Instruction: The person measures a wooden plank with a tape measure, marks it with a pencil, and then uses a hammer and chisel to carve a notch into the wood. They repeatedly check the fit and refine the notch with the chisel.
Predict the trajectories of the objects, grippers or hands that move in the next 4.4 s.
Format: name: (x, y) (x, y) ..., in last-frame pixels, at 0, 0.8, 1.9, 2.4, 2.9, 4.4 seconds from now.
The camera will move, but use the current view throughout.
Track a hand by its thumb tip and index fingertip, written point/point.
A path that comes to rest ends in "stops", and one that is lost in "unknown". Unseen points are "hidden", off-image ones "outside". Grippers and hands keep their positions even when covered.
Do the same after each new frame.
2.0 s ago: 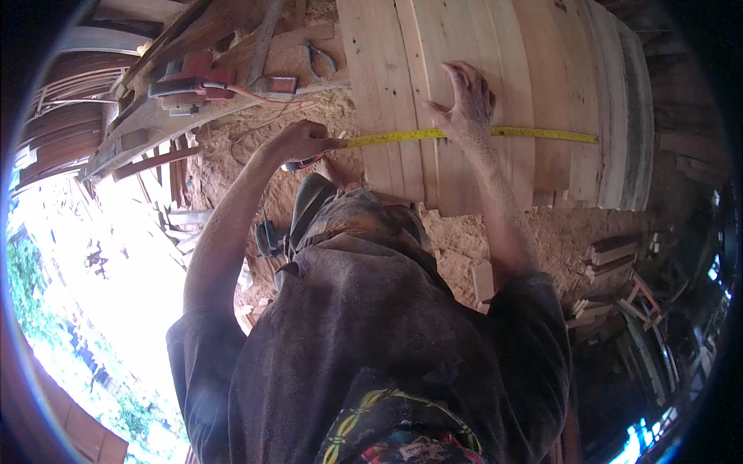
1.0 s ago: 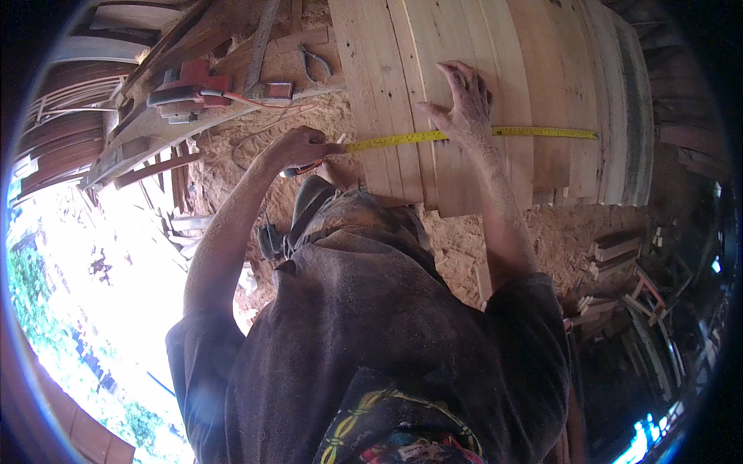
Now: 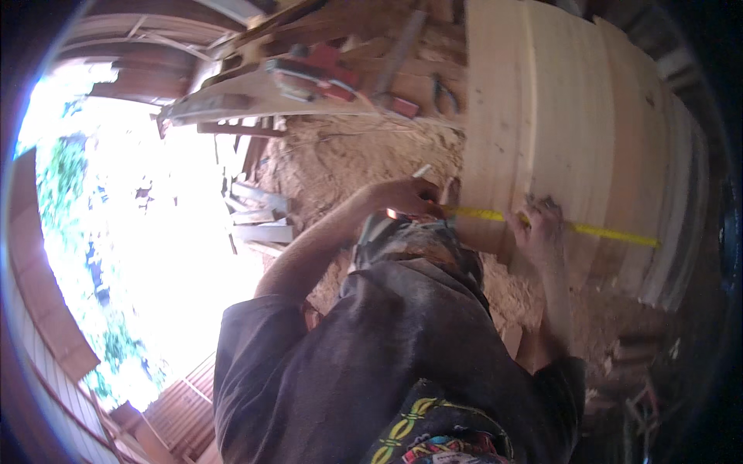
tape measure with yellow blade: (409, 212) (426, 199) (574, 164) stops
left hand: (440, 218)/(427, 212) (414, 201)/(411, 169) (359, 251)/(363, 252) (244, 229)/(254, 227) (135, 310)/(133, 296) (445, 311)/(453, 310)
right hand: (511, 211)/(521, 214) (421, 188)/(421, 177) (590, 145)/(615, 151) (359, 181)/(360, 164) (331, 150)/(337, 137) (348, 173)/(356, 164)

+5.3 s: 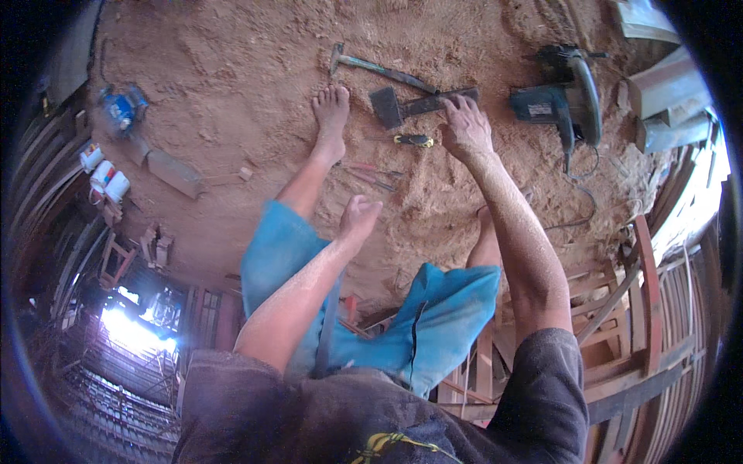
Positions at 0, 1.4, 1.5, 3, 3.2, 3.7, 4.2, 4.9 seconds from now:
heavy block-headed hammer: (412, 107) (536, 352) (537, 363) (505, 452) (512, 446) (528, 447) outside outside
yellow and black handled screwdriver: (410, 139) (511, 309) (513, 319) (510, 424) (520, 421) (540, 432) (562, 429) (563, 426)
slim reddish metal chisel: (371, 176) (477, 269) (493, 284) (555, 387) (553, 408) stops
left hand: (378, 206)/(365, 196) (456, 274)/(441, 257) (472, 287)/(458, 269) (555, 371)/(559, 367) (549, 390)/(549, 387) (533, 436)/(529, 438) (551, 431)/(549, 434) (550, 434)/(549, 435)
right hand: (445, 124)/(442, 98) (492, 328)/(489, 323) (495, 339)/(490, 332) (500, 437)/(495, 428) (509, 433)/(502, 424) (524, 440)/(522, 431) (522, 443)/(515, 442) (524, 450)/(517, 451)

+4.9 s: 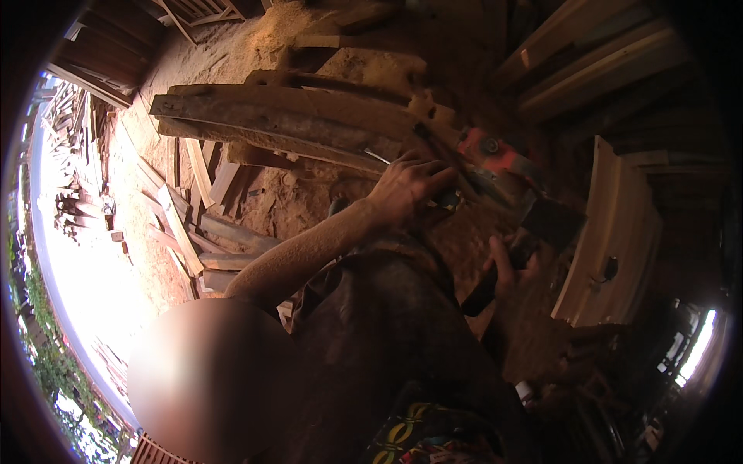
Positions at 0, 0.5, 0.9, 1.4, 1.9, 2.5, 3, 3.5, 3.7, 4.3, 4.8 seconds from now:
heavy block-headed hammer: (540, 234) (603, 244) (521, 183) (519, 219) (492, 190) (482, 184) (533, 222) (488, 237) (464, 192) (431, 160) (425, 157)
yellow and black handled screwdriver: (418, 186) (423, 167) (417, 165) (417, 173) (414, 172) (420, 173) (409, 175) stops
left hand: (443, 209)/(454, 180) (451, 179)/(444, 155) (449, 180)/(443, 158) (449, 188)/(448, 169) (449, 189)/(450, 170) (443, 181)/(444, 167) (445, 195)/(449, 174) (433, 201)/(446, 177) (434, 200)/(444, 177) (422, 190)/(437, 175) (418, 194)/(425, 162)
right hand: (495, 238)/(508, 240) (572, 223)/(580, 229) (500, 208)/(514, 191) (480, 235)/(497, 233) (458, 198)/(464, 211) (452, 188)/(451, 195) (489, 219)/(490, 224) (450, 248)/(469, 236) (436, 219)/(460, 199) (419, 193)/(434, 169) (414, 193)/(428, 167)

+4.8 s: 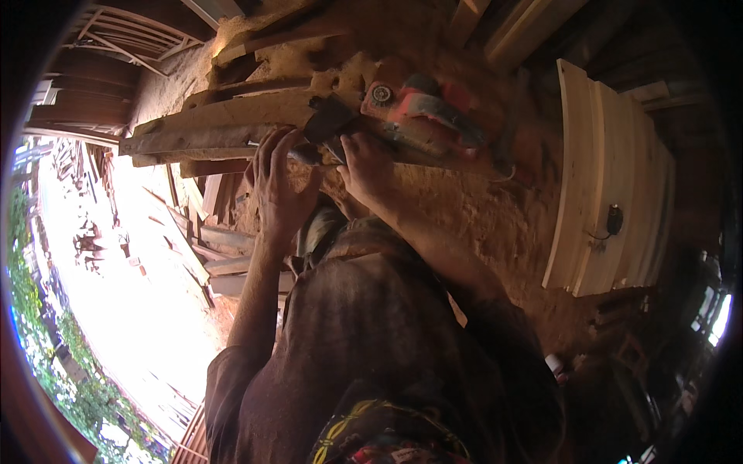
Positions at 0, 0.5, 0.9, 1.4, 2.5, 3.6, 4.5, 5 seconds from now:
tape measure with yellow blade: (614, 219) (614, 219) (614, 219) (608, 209) (560, 259) (535, 240) (493, 231) (490, 230)
heavy block-headed hammer: (333, 128) (349, 145) stops
left hand: (313, 167)/(297, 134) (315, 215)/(291, 197) (375, 248)/(366, 224) (509, 243)/(508, 218) (542, 265)/(539, 244) (530, 238)/(520, 232) (500, 230)/(492, 225) (495, 229)/(486, 225)
right hand: (340, 166)/(344, 137) (490, 229)/(502, 220) (568, 233)/(579, 231) (596, 202)/(609, 193) (573, 254)/(571, 252) (613, 234)/(608, 239) stops

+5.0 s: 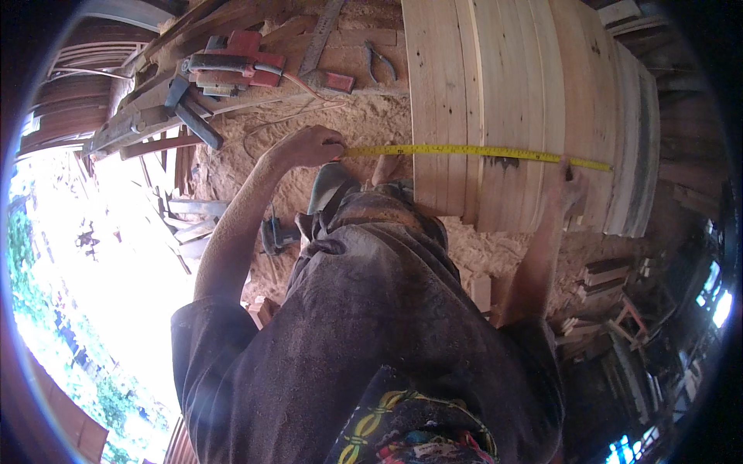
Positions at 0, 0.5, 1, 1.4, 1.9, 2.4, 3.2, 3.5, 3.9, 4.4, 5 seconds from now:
right hand: (560, 154)/(564, 163) (536, 160)/(536, 162) (491, 159)/(495, 161) (489, 158)/(493, 160) (481, 159)/(485, 160) (470, 162)/(473, 160) (460, 167)/(471, 156) (448, 169)/(458, 155) (439, 173)/(449, 154) (437, 176)/(448, 154) (449, 172)/(473, 151)

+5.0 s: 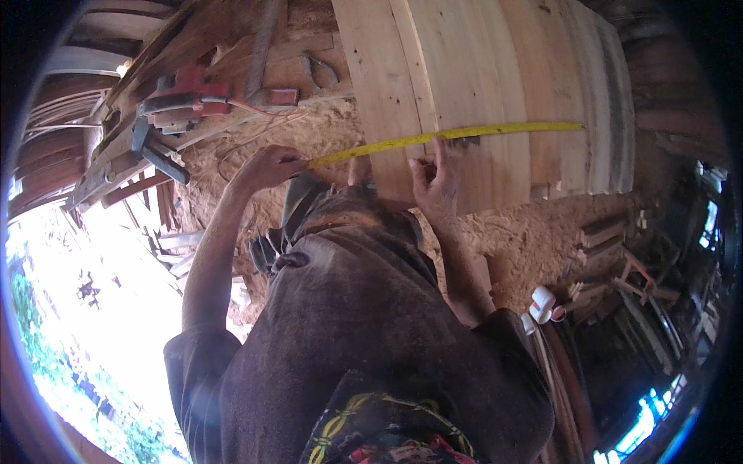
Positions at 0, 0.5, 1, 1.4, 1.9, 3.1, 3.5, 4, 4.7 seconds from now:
tape measure with yellow blade: (287, 168) (288, 168) (291, 169) (294, 168) (292, 168) (290, 173) (291, 169) (291, 170) (327, 163)
left hand: (303, 165)/(297, 167) (305, 165)/(298, 167) (306, 164)/(299, 166) (307, 164)/(300, 167) (308, 164)/(301, 167) (306, 169)/(302, 169) (306, 165)/(302, 165) (306, 167)/(299, 168) (337, 163)/(333, 153)
right hand: (412, 163)/(433, 137) (392, 173)/(402, 147) (385, 173)/(393, 146) (388, 172)/(395, 145) (382, 173)/(389, 146) (353, 188)/(345, 159) (351, 184)/(344, 156) (371, 170)/(372, 167) (355, 158)/(348, 164)

